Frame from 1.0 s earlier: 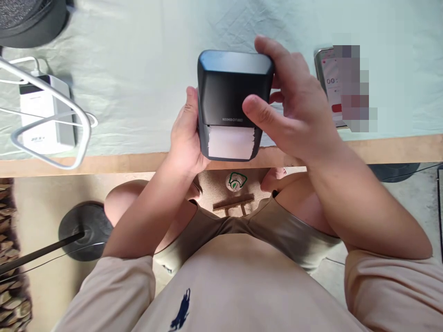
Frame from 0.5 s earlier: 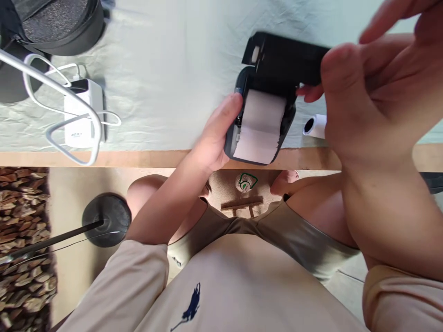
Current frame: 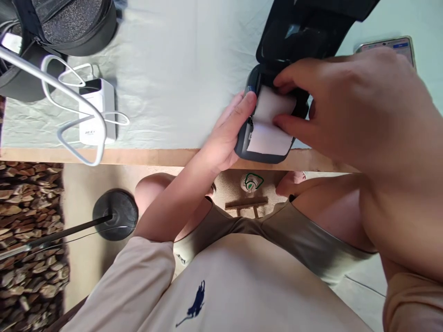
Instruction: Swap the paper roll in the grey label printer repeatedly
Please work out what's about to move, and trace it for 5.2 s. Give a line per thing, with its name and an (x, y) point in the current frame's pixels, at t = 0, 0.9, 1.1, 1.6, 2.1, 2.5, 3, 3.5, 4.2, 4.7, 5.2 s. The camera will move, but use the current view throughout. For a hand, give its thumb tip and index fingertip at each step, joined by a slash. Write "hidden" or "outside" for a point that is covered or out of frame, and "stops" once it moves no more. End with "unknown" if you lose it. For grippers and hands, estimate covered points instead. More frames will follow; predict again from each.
grey label printer: (270, 115) (268, 111) (268, 110) (267, 110) (267, 108) (271, 109) (269, 115) (269, 114) (263, 108) (266, 109) (275, 107)
white paper roll with small core: (274, 113) (383, 40) (387, 37) (324, 91) stops
white paper roll with wide black core: (339, 127) (339, 127) (339, 127) (339, 127) (354, 103) (346, 90) (309, 89) (299, 86) (264, 110) (266, 115) (269, 131)
left hand: (257, 90)/(284, 87) (244, 82)/(275, 88) (243, 81)/(272, 94) (241, 82)/(276, 92) (241, 84)/(273, 89) (246, 79)/(274, 93) (249, 85)/(270, 94) (256, 83)/(267, 97) (254, 86)/(271, 89) (246, 113)/(251, 71) (259, 129)/(255, 71)
right hand: (275, 128)/(288, 102) (354, 50)/(353, 24) (335, 78)/(349, 27) (343, 104)/(338, 83) (327, 123)/(321, 102) (348, 101)/(370, 52) (304, 120)/(294, 73) (294, 102)/(291, 82) (263, 139)/(269, 129) (276, 112)/(290, 37) (314, 79)/outside

